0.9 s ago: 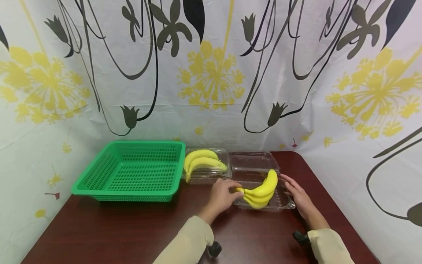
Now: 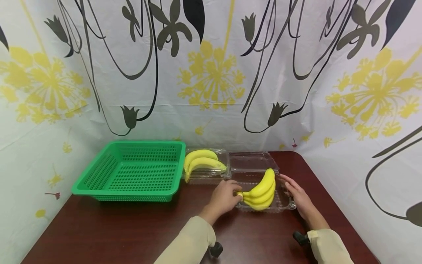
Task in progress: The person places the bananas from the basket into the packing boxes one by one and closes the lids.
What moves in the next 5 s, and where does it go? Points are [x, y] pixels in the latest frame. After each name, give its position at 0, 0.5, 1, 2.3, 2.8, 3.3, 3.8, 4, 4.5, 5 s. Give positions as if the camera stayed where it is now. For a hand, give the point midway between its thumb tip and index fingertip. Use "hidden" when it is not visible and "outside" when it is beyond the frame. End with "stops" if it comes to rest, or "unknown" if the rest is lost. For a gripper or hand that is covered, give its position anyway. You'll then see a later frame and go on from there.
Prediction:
left hand: [245, 193] [238, 188] [239, 194] [243, 196] [241, 194] [244, 188] stops
right hand: [287, 179] [287, 179] [292, 166] [301, 160] [301, 163] [292, 174] [292, 175] [292, 176] [294, 182] [293, 184]

